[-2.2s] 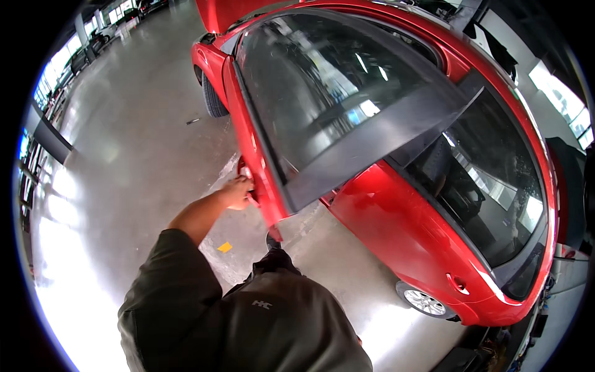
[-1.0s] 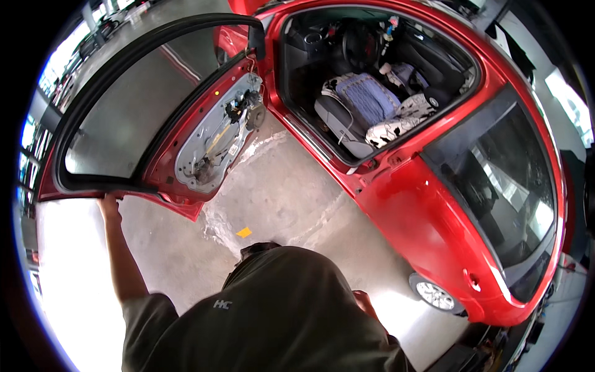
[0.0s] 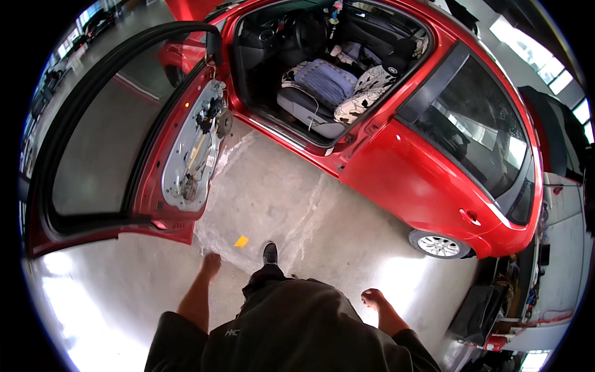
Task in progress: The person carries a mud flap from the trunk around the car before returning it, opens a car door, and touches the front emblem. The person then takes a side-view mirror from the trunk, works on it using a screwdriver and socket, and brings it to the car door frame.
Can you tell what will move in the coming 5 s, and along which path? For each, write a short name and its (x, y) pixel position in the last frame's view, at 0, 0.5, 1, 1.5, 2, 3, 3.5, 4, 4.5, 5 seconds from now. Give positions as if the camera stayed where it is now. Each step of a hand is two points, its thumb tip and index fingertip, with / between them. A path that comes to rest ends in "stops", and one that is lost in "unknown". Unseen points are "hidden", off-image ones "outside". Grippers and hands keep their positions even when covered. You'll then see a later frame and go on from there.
left hand: (218, 261)/(218, 263) (232, 349)/(231, 348) (176, 357)/(178, 354) (118, 330)/(120, 328) (119, 347)/(122, 346) (74, 185)/(76, 188) (85, 131)/(85, 133) (114, 77)/(114, 78) (133, 56)/(132, 58) (173, 15)/(173, 16)
right hand: (361, 297)/(361, 298) (341, 320)/(341, 321) (287, 319)/(288, 323) (124, 287)/(125, 285) (98, 269)/(101, 267) (114, 152)/(116, 155) (120, 117)/(122, 118) (141, 75)/(143, 77) (165, 45)/(164, 46) (183, 30)/(182, 31)

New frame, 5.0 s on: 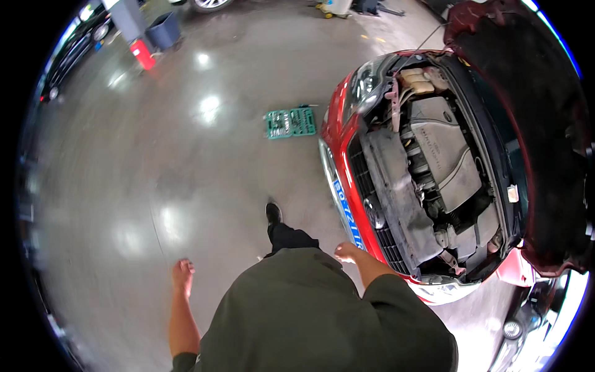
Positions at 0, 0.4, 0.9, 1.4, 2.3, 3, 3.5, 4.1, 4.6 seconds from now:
oval Ford emblem: (373, 212) (373, 212) (373, 212) (373, 212) (373, 212) (373, 212) (373, 212) (373, 212) (367, 182)
left hand: (187, 261)/(190, 260) (186, 226)/(187, 229) (169, 85)/(171, 87) (200, 61)/(199, 63) (282, 29)/(284, 32) (308, 73)/(307, 77) (383, 142)/(381, 143) (403, 154)/(396, 148) (396, 152)/(389, 146)
right hand: (335, 252)/(336, 255) (287, 134)/(286, 137) (265, 117)/(262, 119) (283, 54)/(284, 58) (249, 79)/(250, 85) (232, 169)/(234, 172) (247, 176)/(248, 177) (373, 195)/(370, 196) (388, 191)/(379, 192)

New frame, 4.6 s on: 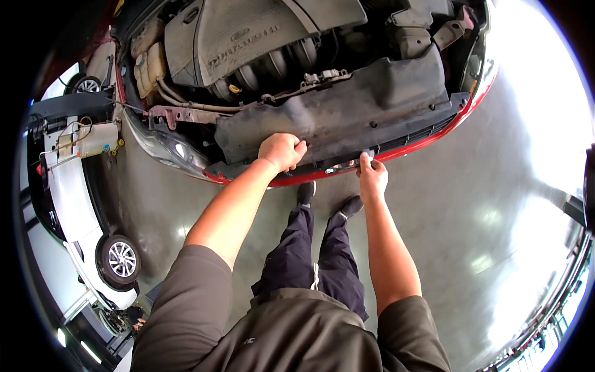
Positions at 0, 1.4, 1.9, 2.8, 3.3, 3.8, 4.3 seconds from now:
oval Ford emblem: (346, 166) (348, 151) (353, 153) (381, 152) (372, 157) (372, 157) hidden
left hand: (304, 145)/(295, 158) (305, 99)/(293, 112) (303, 90)/(294, 103) (298, 105)/(286, 119) (290, 110)/(281, 125) (294, 147)/(284, 149) (435, 131)/(428, 135)
right hand: (365, 153)/(364, 160) (320, 149)/(352, 149) (321, 147)/(354, 146) (350, 138)/(360, 147) (350, 224)/(350, 225) (419, 283)/(418, 282) (483, 247)/(482, 243)

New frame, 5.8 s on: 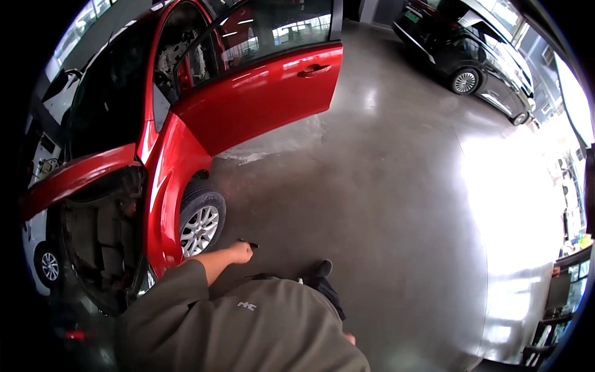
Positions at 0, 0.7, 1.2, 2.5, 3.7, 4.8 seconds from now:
left hand: (250, 254)/(248, 256) (293, 195)/(290, 199) (340, 134)/(337, 139) (351, 83)/(350, 86) (280, 24)/(280, 27) (257, 6)/(257, 8)
right hand: (338, 333)/(339, 334) (401, 216)/(399, 217) (429, 165)/(428, 168) (378, 54)/(379, 56) (316, 23)/(317, 24) (283, 9)/(283, 9)

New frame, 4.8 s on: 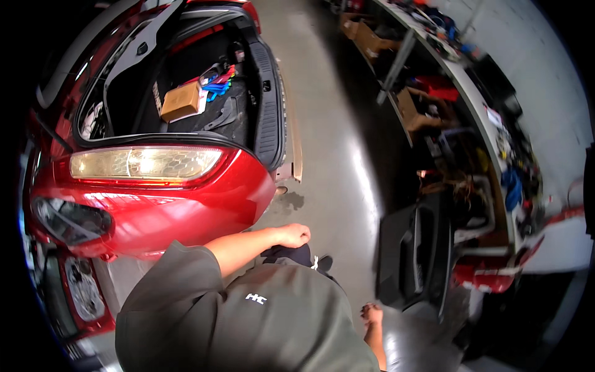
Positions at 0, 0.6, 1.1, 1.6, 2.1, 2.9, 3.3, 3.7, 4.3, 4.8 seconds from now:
black side-view mirror: (214, 74) (214, 74) (214, 74) (214, 74) (227, 78) (237, 47) (298, 28) (355, 50) (377, 90) (371, 147)
left hand: (307, 238)/(308, 238) (334, 124)/(335, 126) (290, 93)/(291, 95) (236, 62)/(230, 65) (231, 69)/(229, 74) (242, 35)/(244, 39) (303, 10)/(311, 14) (362, 29)/(368, 34) (403, 60)/(401, 60) (402, 97)/(391, 107)
right hand: (368, 305)/(367, 305) (409, 209)/(408, 210) (400, 95)/(400, 95) (369, 59)/(370, 61) (376, 58)/(377, 62) (345, 46)/(345, 49) (301, 14)/(296, 21) (328, 33)/(334, 42) (353, 70)/(371, 84) (341, 120)/(368, 138)

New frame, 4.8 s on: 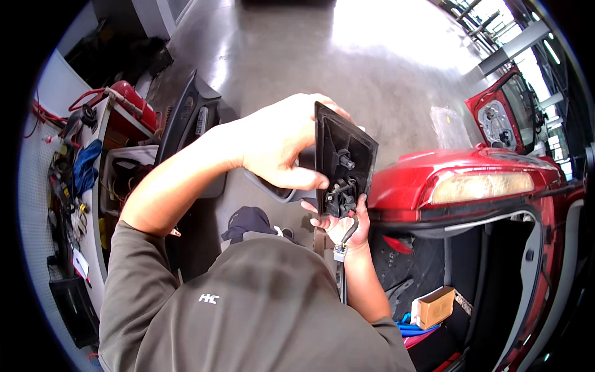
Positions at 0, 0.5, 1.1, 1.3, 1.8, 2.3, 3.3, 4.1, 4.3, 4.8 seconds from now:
black side-view mirror: (330, 166) (318, 80) (365, 30) (377, 22) (404, 17) (428, 22) (451, 28) (475, 42) stops
left hand: (321, 182)/(355, 145) (326, 61)/(357, 60) (384, 15)/(397, 19) (401, 9)/(408, 14) (418, 5)/(421, 12) (443, 17)/(446, 19) (460, 25)/(463, 26) (484, 37)/(485, 38) (486, 40)/(488, 42) (482, 43)/(485, 46)
right hand: (371, 194)/(331, 180) (363, 75)/(339, 71) (403, 28)/(390, 31) (413, 21)/(402, 25) (438, 24)/(433, 25) (443, 18)/(447, 19) (462, 25)/(464, 25) (489, 33)/(489, 32) (489, 35)/(489, 34) (483, 37)/(485, 38)

